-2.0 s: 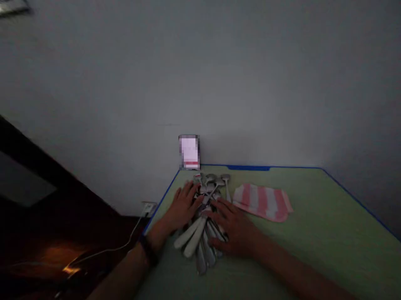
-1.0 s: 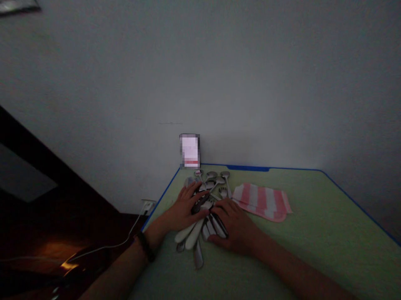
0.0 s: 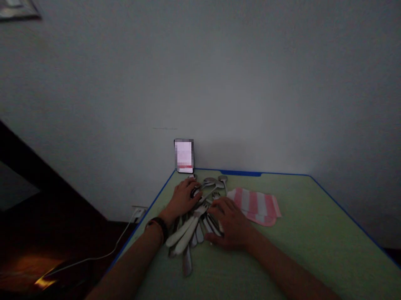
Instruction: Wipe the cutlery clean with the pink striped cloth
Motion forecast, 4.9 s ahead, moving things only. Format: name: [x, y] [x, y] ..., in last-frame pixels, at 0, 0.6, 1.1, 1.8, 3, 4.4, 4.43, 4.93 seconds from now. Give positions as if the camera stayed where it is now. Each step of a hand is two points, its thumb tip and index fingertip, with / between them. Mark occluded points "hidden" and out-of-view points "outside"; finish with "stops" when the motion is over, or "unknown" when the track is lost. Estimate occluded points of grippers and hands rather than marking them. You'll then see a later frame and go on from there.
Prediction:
white-handled fork: hidden hidden [218, 217] [218, 217] [228, 204] [259, 200] [260, 201] [256, 201]
left hand: [201, 193]/[201, 185] [201, 195]/[202, 191] [204, 237]/[208, 198] [186, 274]/[212, 215] [212, 213]/[215, 201] [223, 205]/[228, 195] [222, 205]/[227, 195] [257, 224]/[259, 209]
right hand: [207, 239]/[207, 212] [217, 210]/[216, 203] [220, 209]/[219, 200] [219, 207]/[218, 198] [227, 203]/[230, 197] [259, 197]/[256, 197] [261, 197]/[258, 198] [258, 203]/[253, 201]

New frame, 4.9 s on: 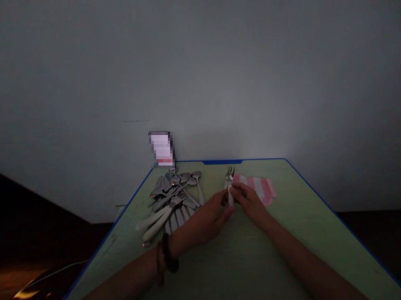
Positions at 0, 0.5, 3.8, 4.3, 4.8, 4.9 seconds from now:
pink and white striped cloth: [257, 188] [257, 188] hidden [237, 179] [227, 182] [227, 180]
white-handled fork: [230, 187] [226, 186] [227, 187] [223, 186] [223, 194] [223, 193]
left hand: [229, 208]/[232, 194] [228, 205]/[230, 200] [225, 199]/[229, 206] [222, 197]/[227, 203] [228, 200]/[226, 211] [227, 199]/[226, 210]
right hand: [232, 189]/[229, 188] [240, 185]/[233, 183] unknown

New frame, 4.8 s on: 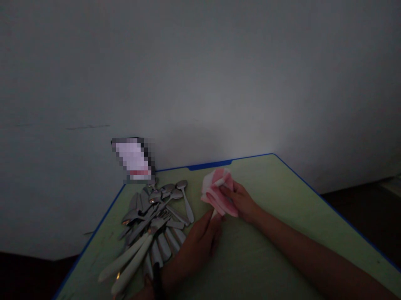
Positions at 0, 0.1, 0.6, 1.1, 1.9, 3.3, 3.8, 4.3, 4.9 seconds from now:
white-handled fork: [216, 210] [216, 208] [217, 197] [217, 207] [226, 206] [222, 211] [227, 208] stops
left hand: [222, 216]/[222, 230] [221, 215]/[222, 229] [218, 215]/[223, 221] [222, 218]/[225, 210] [227, 227]/[230, 240] [227, 225]/[230, 228] [229, 229]/[230, 242] [227, 225]/[225, 241] [228, 228]/[228, 237]
right hand: [221, 187]/[217, 185] [224, 183]/[220, 179] [228, 181]/[221, 184] [224, 183]/[218, 183] [226, 179]/[222, 182] [224, 195]/[222, 190] [227, 178]/[223, 184] [224, 184]/[220, 187] [224, 182]/[220, 187]

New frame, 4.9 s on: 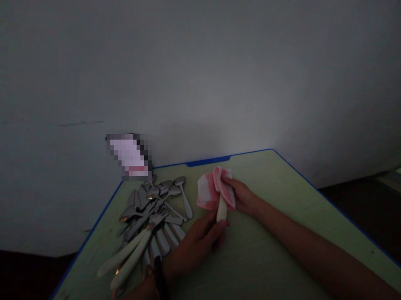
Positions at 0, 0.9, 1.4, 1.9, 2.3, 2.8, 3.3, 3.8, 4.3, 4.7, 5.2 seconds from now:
white-handled fork: [222, 203] [223, 206] [223, 206] [219, 197] [212, 186] [221, 194] [220, 205] [221, 197] [222, 192] [217, 202] [219, 205]
left hand: [226, 222]/[227, 231] [227, 223]/[230, 213] [229, 224]/[233, 216] [220, 213]/[224, 222] [212, 206]/[216, 216] [225, 219]/[228, 213] [223, 221]/[227, 216] [223, 218]/[226, 214] [223, 216]/[224, 233] [218, 214]/[224, 219] [226, 217]/[227, 228]
right hand: [222, 177]/[218, 182] [220, 182]/[216, 185] [219, 182]/[216, 185] [231, 168]/[218, 175] [230, 170]/[221, 171] [224, 176]/[220, 180] [223, 191]/[220, 184] [227, 171]/[220, 175] [225, 174]/[220, 179] [220, 185]/[219, 178] [223, 174]/[220, 183]

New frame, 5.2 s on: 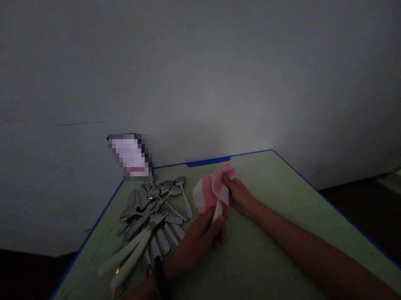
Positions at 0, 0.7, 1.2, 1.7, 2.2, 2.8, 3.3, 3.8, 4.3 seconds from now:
pink and white striped cloth: [214, 188] [216, 187] [214, 190] [214, 188] [214, 189] [212, 192] [214, 189] [222, 188] [222, 187]
white-handled fork: [219, 206] [225, 203] [224, 206] [221, 206] [224, 207] [224, 210] [224, 203] [222, 194] [226, 204]
left hand: [226, 218]/[227, 228] [226, 223]/[230, 234] [227, 224]/[231, 225] [219, 214]/[218, 223] [223, 219]/[228, 219] [226, 223]/[231, 225] [225, 222]/[229, 223] [218, 213]/[222, 216] [231, 241]/[231, 228]
right hand: [223, 174]/[220, 184] [224, 175]/[221, 179] [223, 186]/[222, 184] [222, 184]/[221, 184] [222, 177]/[217, 181] [219, 181]/[217, 183] [229, 171]/[223, 176] [230, 170]/[214, 183] [231, 168]/[214, 179]

